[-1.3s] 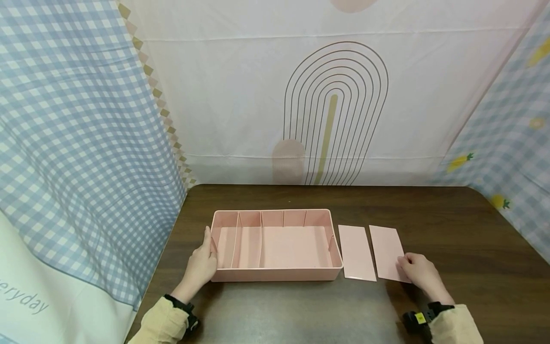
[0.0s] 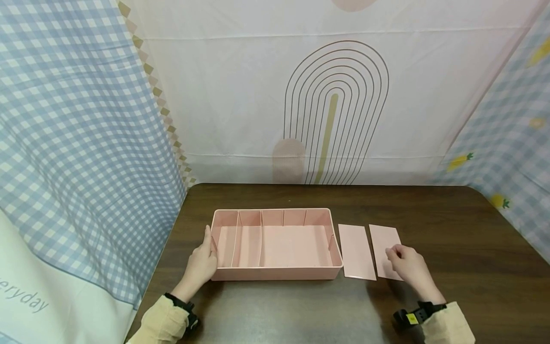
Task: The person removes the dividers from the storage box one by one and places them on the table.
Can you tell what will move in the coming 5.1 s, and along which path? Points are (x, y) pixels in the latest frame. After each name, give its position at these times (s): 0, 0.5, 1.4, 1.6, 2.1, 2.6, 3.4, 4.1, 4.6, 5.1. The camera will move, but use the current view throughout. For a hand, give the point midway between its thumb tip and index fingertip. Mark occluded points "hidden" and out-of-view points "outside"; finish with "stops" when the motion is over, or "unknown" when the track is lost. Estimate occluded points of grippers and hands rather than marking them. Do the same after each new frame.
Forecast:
right hand: (391, 256) (387, 254) (377, 254) (375, 255) (369, 256) (363, 256) (356, 255) (347, 254) (338, 254) (336, 255)

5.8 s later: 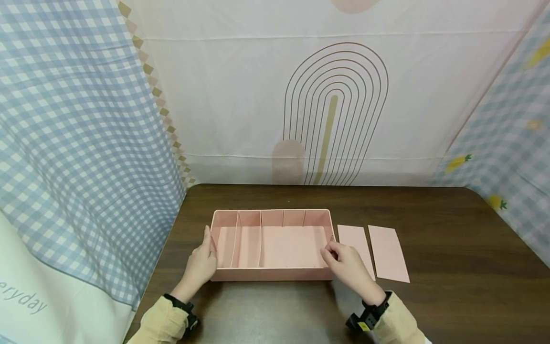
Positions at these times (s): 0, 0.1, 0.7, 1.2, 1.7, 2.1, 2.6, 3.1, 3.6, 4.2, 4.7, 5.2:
right hand: (327, 255) (325, 255) (320, 257) (314, 257) (309, 259) (305, 260) (299, 261) (293, 259) (291, 259) (288, 259) (284, 258) (281, 258)

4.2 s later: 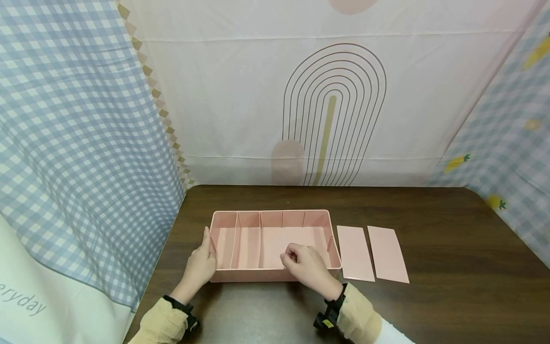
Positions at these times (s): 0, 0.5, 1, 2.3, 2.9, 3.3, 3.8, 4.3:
right hand: (287, 259) (283, 258) (280, 258) (270, 257) (269, 257) (266, 257) (264, 257) (262, 256)

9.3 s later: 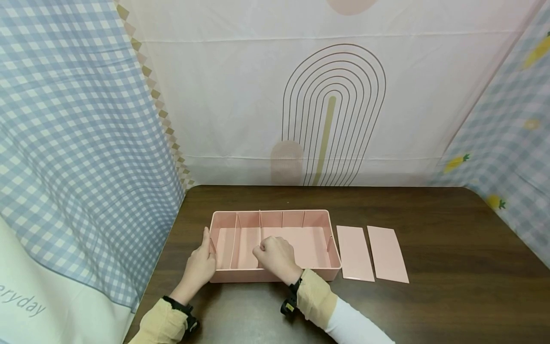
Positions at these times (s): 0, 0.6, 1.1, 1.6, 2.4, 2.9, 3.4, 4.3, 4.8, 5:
right hand: (265, 255) (266, 253) (266, 252) (266, 251) (267, 250) (267, 249) (267, 246) (268, 243) stops

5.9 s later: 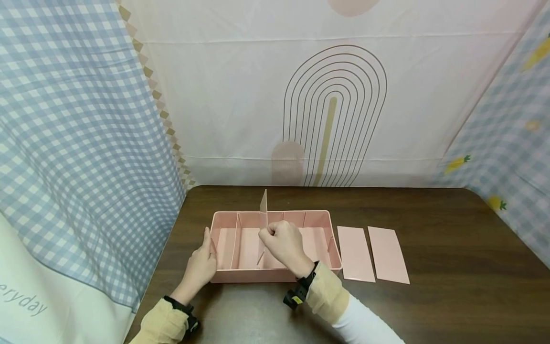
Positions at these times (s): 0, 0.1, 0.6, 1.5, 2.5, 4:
pink plastic divider: (263, 226) (263, 226) (265, 225) (269, 227) (277, 229) (286, 232)
right hand: (273, 236) (273, 236) (276, 237) (281, 237) (293, 240) (302, 243)

